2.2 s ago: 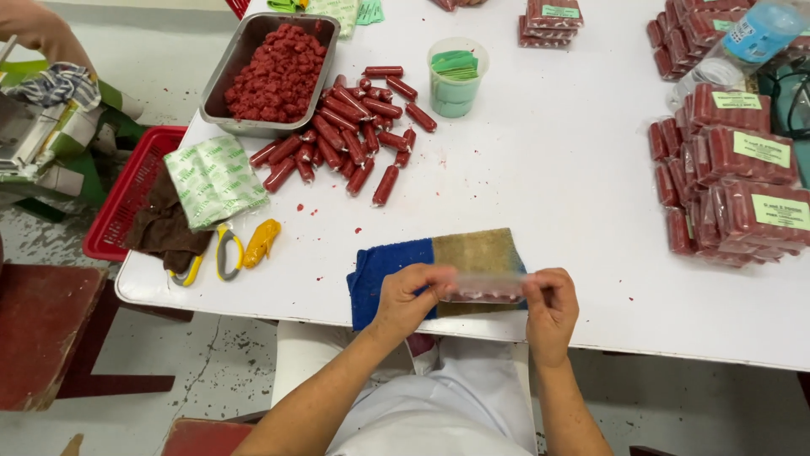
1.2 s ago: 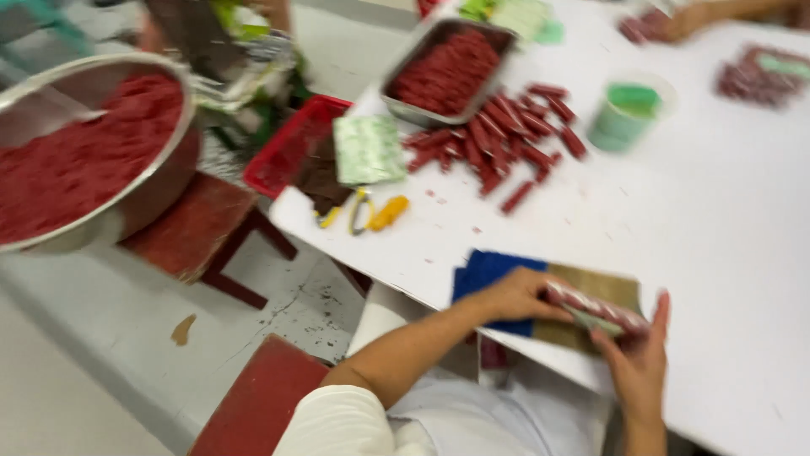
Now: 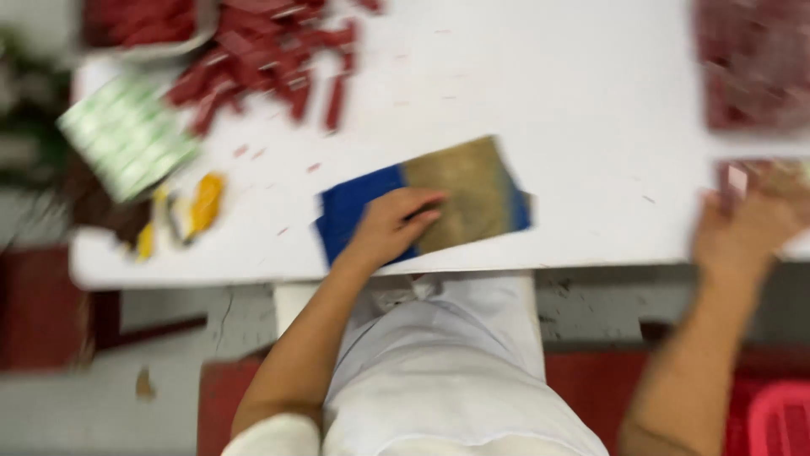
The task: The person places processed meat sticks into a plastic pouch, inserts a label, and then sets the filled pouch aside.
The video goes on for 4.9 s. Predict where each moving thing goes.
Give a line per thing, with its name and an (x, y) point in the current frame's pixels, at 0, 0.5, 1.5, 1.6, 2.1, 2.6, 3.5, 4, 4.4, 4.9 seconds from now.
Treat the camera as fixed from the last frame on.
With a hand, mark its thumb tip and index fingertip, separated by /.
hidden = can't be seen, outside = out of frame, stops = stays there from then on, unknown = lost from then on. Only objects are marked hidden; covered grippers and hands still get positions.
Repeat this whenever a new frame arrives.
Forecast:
clear plastic pouch: hidden hidden (448, 236) (490, 220) (480, 183) (454, 184) (494, 159) (505, 157) (500, 143) (511, 143)
pair of red meat sticks: (338, 94) (338, 94) (338, 94) (338, 94) (338, 94) (331, 93) (391, 202) (397, 207) stops
red meat stick: outside outside outside outside outside outside outside outside (378, 78) (394, 199)
left hand: (436, 216)/(444, 199) (221, 182)/(224, 188) (276, 242)/(355, 165) (368, 263)/(422, 191) (459, 193)/(447, 164) (354, 112)/(323, 78) (385, 210)/(380, 179) (370, 39)/(369, 27) unknown
right hand: (704, 195)/(741, 172) (681, 233)/(704, 223) (455, 238)/(480, 154) (505, 187)/(545, 114) (519, 175)/(570, 129) (434, 237)/(440, 210) (463, 206)/(467, 191) (485, 204)/(464, 195) stops

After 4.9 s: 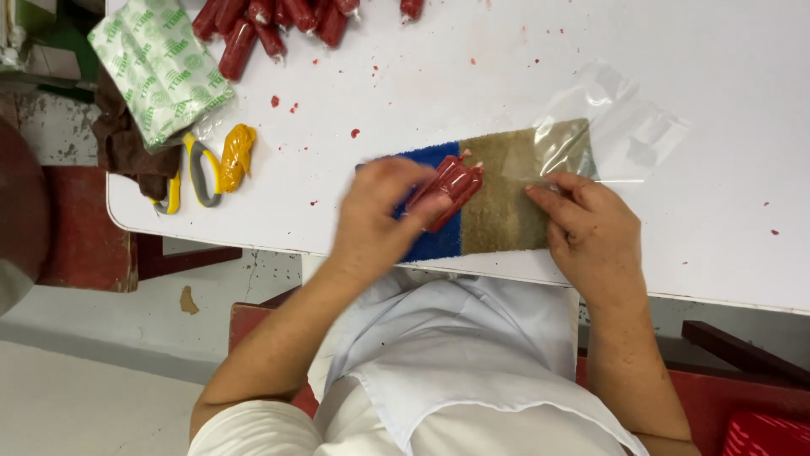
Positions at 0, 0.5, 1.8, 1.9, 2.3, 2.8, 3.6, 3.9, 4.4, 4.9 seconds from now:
clear plastic pouch: (605, 133) (583, 128) (576, 131) (530, 132) (533, 187) (537, 240) (489, 180) (471, 176) (479, 171) (459, 188)
pair of red meat sticks: (449, 196) (449, 196) (454, 233) (488, 290) (478, 245) (454, 216) (492, 183) (481, 167) (489, 169) (474, 180)
red meat stick: (440, 185) (439, 189) (449, 207) (489, 266) hidden hidden hidden hidden hidden hidden
left hand: (436, 193)/(428, 170) outside (438, 250)/(451, 181) (462, 297)/(493, 230) (481, 263)/(488, 224) (465, 238)/(462, 194) (454, 255)/(466, 212) (459, 221)/(467, 182) (478, 205)/(493, 170) (411, 222)/(449, 184)
right hand: (559, 203)/(530, 189) (556, 203)/(530, 196) (574, 201)/(554, 159) (534, 196)/(531, 168) (513, 248)/(490, 193) (463, 235)/(446, 196) (422, 246)/(399, 217) (501, 217)/(492, 187) (526, 176)/(528, 149) (517, 180)/(503, 156)

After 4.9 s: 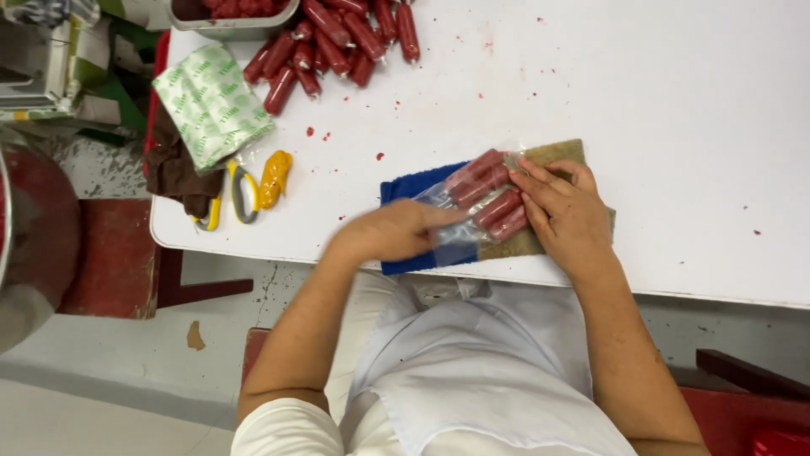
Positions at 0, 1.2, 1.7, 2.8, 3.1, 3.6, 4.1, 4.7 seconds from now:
clear plastic pouch: (475, 203) (486, 191) (506, 183) (496, 192) (495, 203) (503, 191) (513, 195) (506, 205)
pair of red meat sticks: (487, 196) (495, 190) (511, 176) (499, 176) (499, 184) (506, 176) (519, 187) (532, 203)
left hand: (432, 233)/(466, 199) (470, 223)/(472, 205) (481, 209)/(492, 199) (458, 261)/(449, 263) (474, 217)/(488, 196) (496, 205)/(487, 192) (502, 201)/(498, 184) (459, 173)/(445, 162)
right hand: (525, 195)/(511, 174) (532, 194)/(524, 156) (536, 144)/(505, 109) (478, 202)/(464, 185) (525, 261)/(509, 250) (514, 260)/(503, 257) (489, 268)/(484, 249) (544, 220)/(564, 178)

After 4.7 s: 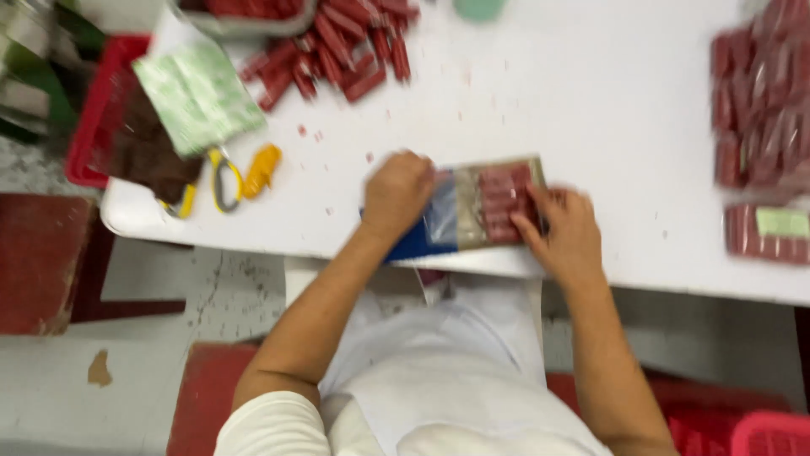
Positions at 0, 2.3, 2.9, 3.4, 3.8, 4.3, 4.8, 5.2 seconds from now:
clear plastic pouch: (483, 205) (461, 180) (477, 199) (489, 210) (494, 212) (487, 212) (501, 205) (519, 217)
pair of red meat sticks: (506, 203) (475, 181) (496, 202) (509, 207) (513, 210) (505, 216) (513, 204) (519, 225)
light green paper label: hidden hidden (434, 143) (473, 208) (488, 213) (501, 214) hidden hidden
left hand: (444, 176)/(431, 167) (358, 209)/(362, 197) (416, 153)/(412, 149) (465, 213)/(463, 212) (479, 217)/(473, 215) (434, 235)/(427, 221) (459, 268)/(426, 168) (470, 218)/(460, 189)
right hand: (514, 220)/(529, 186) outside (486, 225)/(514, 147) (496, 264)/(515, 166) (497, 269)/(508, 171) (469, 171)/(461, 164) (556, 179)/(545, 191) (558, 216)/(552, 214)

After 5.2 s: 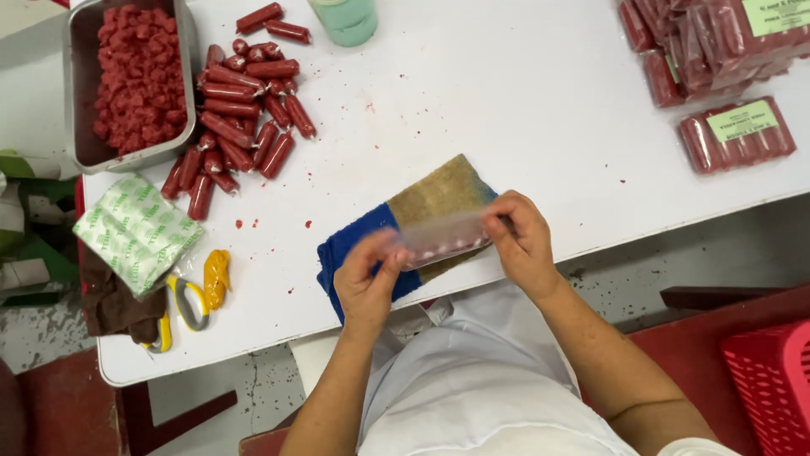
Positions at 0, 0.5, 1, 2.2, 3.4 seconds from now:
clear plastic pouch: (443, 238) (454, 233) (460, 230) (696, 137) (661, 188)
pair of red meat sticks: (445, 246) (457, 238) (460, 226) (694, 138) (661, 188)
light green paper label: hidden hidden (465, 239) (736, 121) hidden
left hand: (404, 253)/(383, 230) (439, 253)/(448, 231) (423, 249)/(418, 224) (402, 233)/(406, 218) (174, 269)/(156, 251)
right hand: (488, 214)/(484, 213) (457, 252)/(493, 175) (490, 218)/(551, 166) (673, 150)/(714, 109) (529, 271)/(515, 253)

